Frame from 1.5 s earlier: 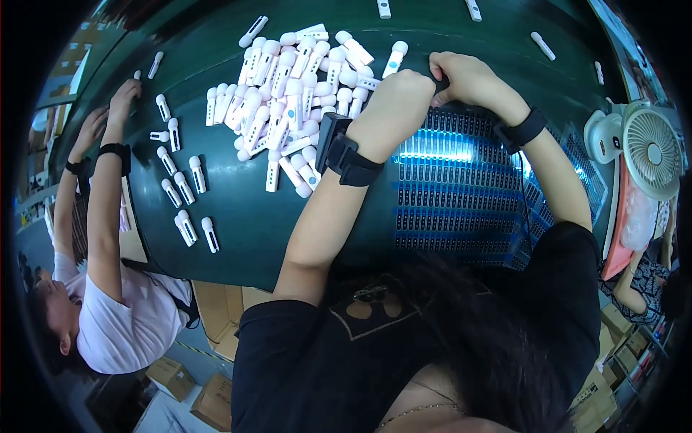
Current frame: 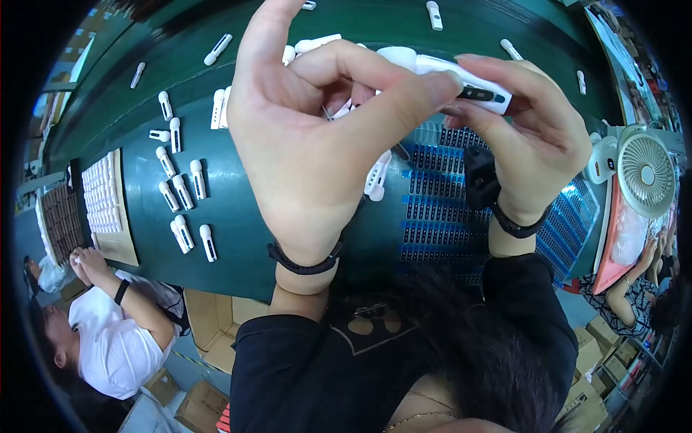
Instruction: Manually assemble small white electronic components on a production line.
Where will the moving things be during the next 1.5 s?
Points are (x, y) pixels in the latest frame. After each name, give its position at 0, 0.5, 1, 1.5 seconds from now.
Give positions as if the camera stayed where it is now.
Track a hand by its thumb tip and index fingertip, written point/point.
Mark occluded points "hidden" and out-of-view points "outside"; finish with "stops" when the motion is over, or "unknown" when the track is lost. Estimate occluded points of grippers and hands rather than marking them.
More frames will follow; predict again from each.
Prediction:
white wand-shaped device with black panel: (452, 80) (446, 85) (433, 75) (364, 4)
dark metal tweezers: (398, 148) (393, 148) (404, 106) hidden
left hand: (403, 104)/(374, 13) (416, 106)/(382, 26) (428, 72)/(388, 13) (324, 42)/(285, 0)
right hand: (466, 99)/(471, 56) (461, 107)/(472, 63) (450, 90)/(446, 57) (373, 13)/(372, 0)

